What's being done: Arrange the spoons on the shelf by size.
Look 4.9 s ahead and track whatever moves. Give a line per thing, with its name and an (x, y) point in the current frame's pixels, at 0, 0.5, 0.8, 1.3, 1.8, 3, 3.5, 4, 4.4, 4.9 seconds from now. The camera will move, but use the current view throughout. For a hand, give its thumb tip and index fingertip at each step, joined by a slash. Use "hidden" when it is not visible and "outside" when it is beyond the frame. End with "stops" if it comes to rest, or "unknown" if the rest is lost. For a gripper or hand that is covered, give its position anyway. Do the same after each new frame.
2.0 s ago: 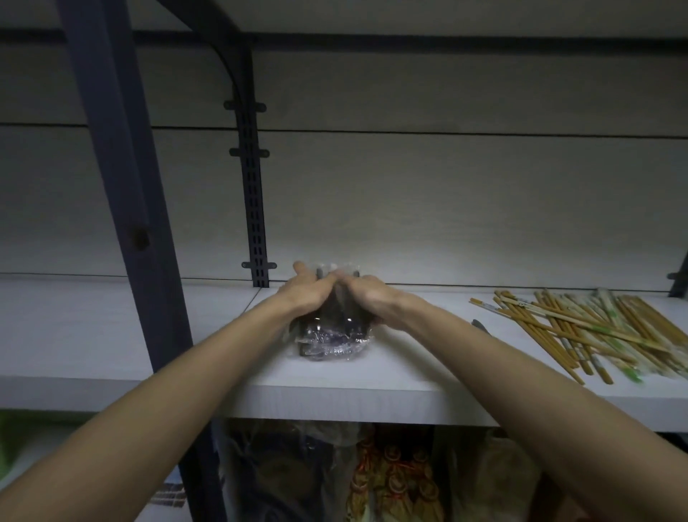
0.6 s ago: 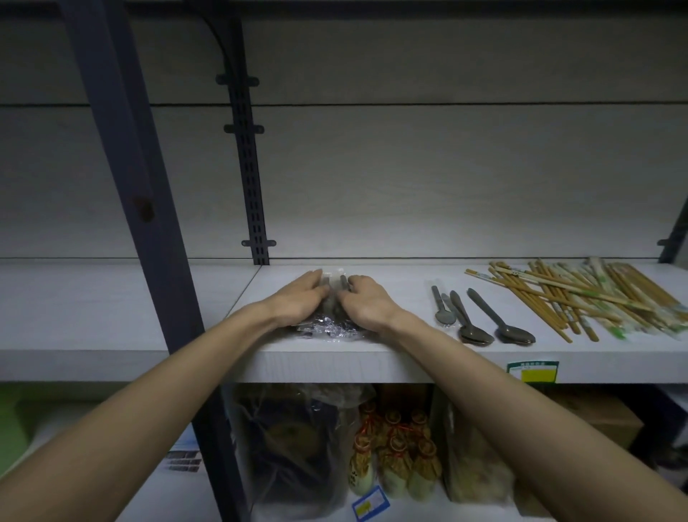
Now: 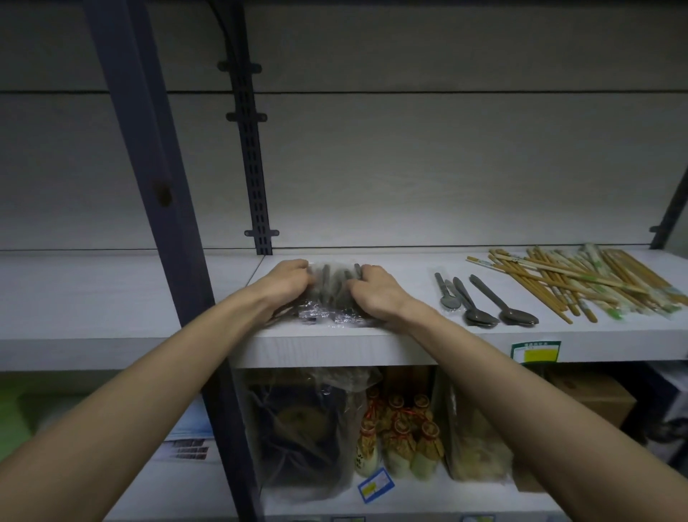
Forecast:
small wrapped spoon: (446, 293) (446, 293) (446, 293) (446, 293) (446, 293) (446, 293) (446, 293) (449, 296) (403, 293) hidden
left hand: (311, 281)/(319, 278) (333, 268)/(313, 260) (323, 281)/(317, 266) (310, 281)/(314, 277) (311, 282)/(315, 284) (343, 271)/(336, 267) (331, 282)/(325, 265) (349, 272)/(331, 272) (337, 254)/(329, 256) (332, 275)/(313, 260)
right hand: (354, 281)/(356, 282) (349, 272)/(350, 270) (352, 285)/(357, 275) (323, 284)/(353, 276) (336, 257)/(338, 260) (348, 284)/(353, 267) (346, 276)/(347, 276) (428, 273)/(433, 272) (402, 276)/(401, 287) (353, 277)/(358, 282)

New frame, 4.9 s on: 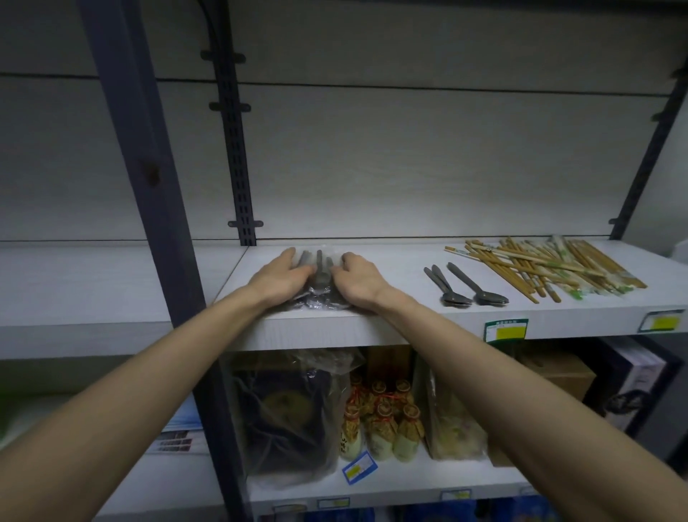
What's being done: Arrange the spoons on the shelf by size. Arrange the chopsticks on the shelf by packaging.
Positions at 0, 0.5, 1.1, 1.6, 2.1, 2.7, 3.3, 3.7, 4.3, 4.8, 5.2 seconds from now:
bundle of plastic-wrapped spoons: (317, 284) (309, 285) (277, 283) stops
fanned stack of metal spoons: (447, 291) (447, 291) (457, 298) (438, 295) (414, 296) (422, 293) (420, 292) (421, 283) (417, 276) (418, 283) (418, 283)
neat stack of large metal spoons: (478, 290) (478, 290) (480, 289) (452, 287) (435, 286) (437, 286) (438, 284) (433, 282) (437, 283) stops
brown bamboo chopsticks with label bands: (517, 269) (517, 269) (517, 269) (517, 269) (517, 269) (517, 269) (517, 269) (517, 269) (517, 269) (516, 271) (512, 283)
left hand: (317, 261)/(297, 249) (307, 250)/(295, 242) (469, 273)/(452, 275) (437, 286)/(427, 290) (414, 270)/(407, 272) (438, 289)/(410, 287) (432, 292)/(416, 281) (430, 298)/(411, 289) (431, 289)/(409, 285) (515, 245)/(486, 249) (521, 255)/(511, 259)
right hand: (337, 264)/(342, 270) (337, 251)/(339, 266) (477, 263)/(481, 274) (449, 281)/(457, 288) (430, 278)/(442, 282) (428, 280)/(441, 280) (432, 283)/(442, 283) (425, 283)/(436, 279) (430, 270)/(449, 275) (534, 253)/(535, 254) (533, 254)/(531, 249)

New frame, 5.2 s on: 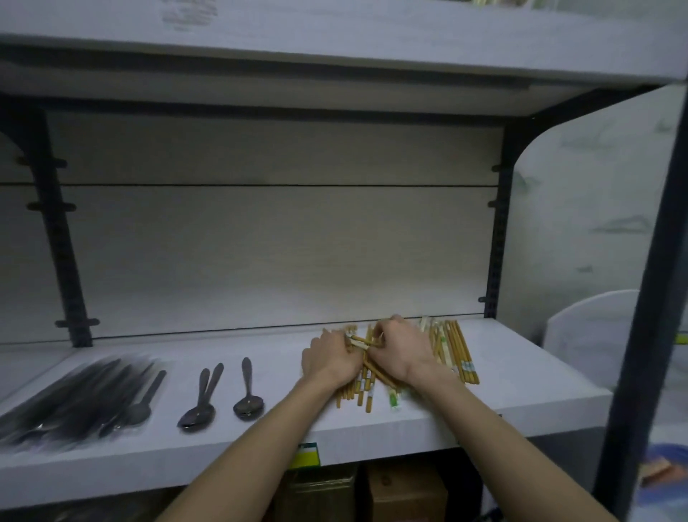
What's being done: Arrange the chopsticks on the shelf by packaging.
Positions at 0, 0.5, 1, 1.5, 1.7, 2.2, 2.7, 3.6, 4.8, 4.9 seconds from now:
pale chopsticks in green-printed wrappers: (425, 351) (405, 367) (402, 367) (420, 351) (411, 360) (403, 365) (433, 364) stops
brown bamboo chopsticks with label bands: (358, 380) (356, 373) (354, 374) (356, 376) (356, 378) (364, 381) (380, 382) (375, 383) stops
left hand: (358, 349)/(352, 353) (349, 347)/(349, 343) (344, 345)/(345, 341) (343, 347)/(345, 345) (343, 345)/(348, 349) (355, 346)/(358, 353) (407, 340)/(387, 347) (396, 339)/(384, 341) (389, 340)/(383, 341) (389, 340)/(383, 340)
right hand: (373, 347)/(376, 340) (365, 349)/(379, 350) (358, 353)/(380, 356) (365, 340)/(373, 342) (362, 339)/(374, 350) (366, 340)/(378, 356) (475, 333)/(484, 348) (406, 338)/(425, 329) (400, 344)/(421, 338) (401, 347)/(420, 344)

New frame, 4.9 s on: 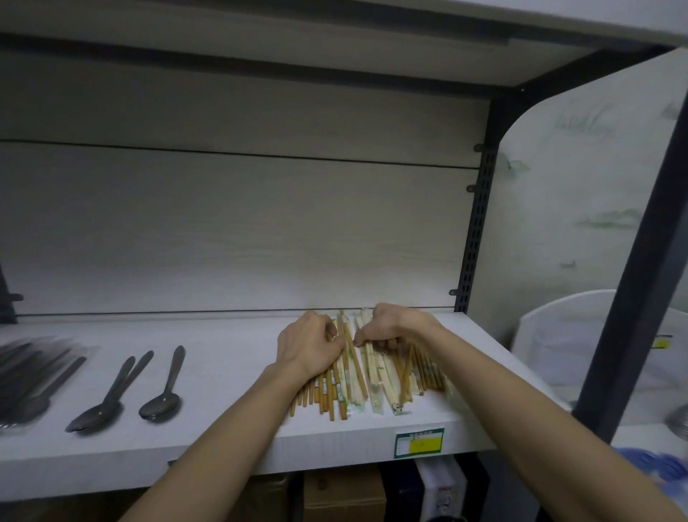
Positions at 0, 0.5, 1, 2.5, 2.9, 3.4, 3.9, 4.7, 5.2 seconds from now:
pale chopsticks in green-printed wrappers: (381, 370) (383, 336) (459, 359) (362, 366) (362, 366) (362, 366) (362, 366) (367, 366) (369, 357)
left hand: (341, 334)/(336, 333) (348, 331)/(345, 335) (367, 339)/(362, 341) (342, 327)/(332, 323) (345, 334)/(336, 327) (345, 319)/(334, 315) (348, 335)/(341, 333) stops
right hand: (354, 342)/(375, 340) (383, 294)/(378, 316) (442, 328)/(454, 344) (377, 328)/(392, 334) (376, 328)/(380, 327) (375, 317)/(379, 321) (391, 336)/(406, 332) (361, 341)/(377, 337) (358, 329)/(370, 337)

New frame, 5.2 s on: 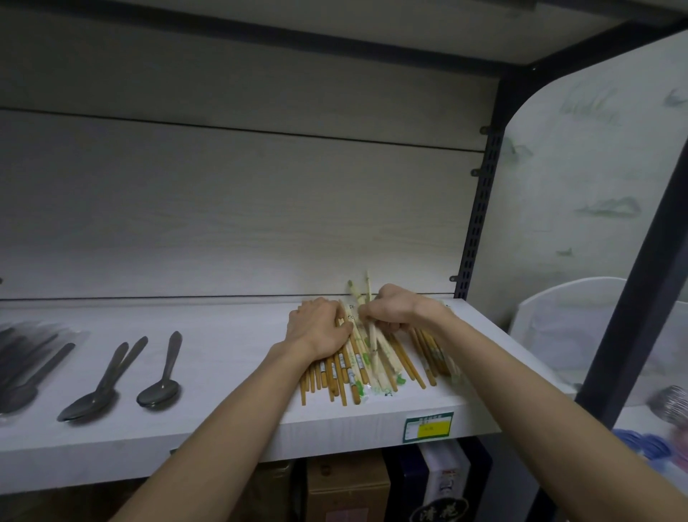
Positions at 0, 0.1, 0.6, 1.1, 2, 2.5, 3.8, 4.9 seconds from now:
pale chopsticks in green-printed wrappers: (373, 342) (375, 348) (379, 351) (437, 326) (449, 348) (457, 343) (458, 346) (452, 353)
brown bamboo chopsticks with label bands: (329, 367) (330, 367) (328, 368) (331, 367) (330, 365) (330, 360) (335, 342) (346, 356)
left hand: (350, 319)/(342, 319) (343, 317)/(339, 319) (336, 318)/(336, 318) (357, 318)/(349, 330) (369, 327)/(349, 331) (391, 306)/(369, 321) (416, 320)/(408, 313) (384, 316)/(371, 315)
right hand: (362, 314)/(374, 322) (356, 323)/(371, 327) (347, 328)/(366, 328) (413, 287)/(424, 303) (422, 312)/(456, 318) (429, 317)/(440, 330) (428, 324)/(438, 309) (394, 317)/(403, 309)

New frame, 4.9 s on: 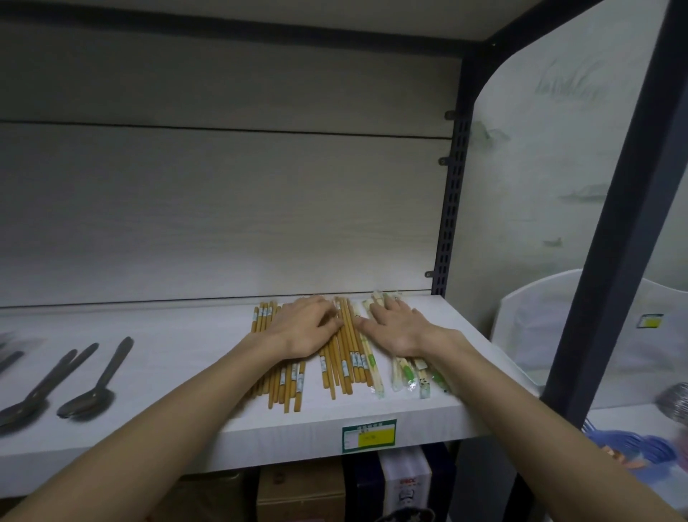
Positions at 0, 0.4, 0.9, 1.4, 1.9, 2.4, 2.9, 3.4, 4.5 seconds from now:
left hand: (344, 316)/(335, 315) (335, 314)/(327, 309) (335, 316)/(335, 307) (328, 314)/(327, 309) (326, 314)/(325, 308) (325, 317)/(324, 311) (322, 316)/(320, 312) (305, 307)/(305, 308) (287, 299)/(292, 300)
right hand: (356, 317)/(371, 308) (340, 318)/(359, 320) (345, 327)/(356, 324) (338, 307)/(351, 317) (355, 246)/(362, 257) (352, 337)/(342, 330) (327, 323)/(334, 326) (333, 337)/(340, 332) (310, 315)/(313, 319)

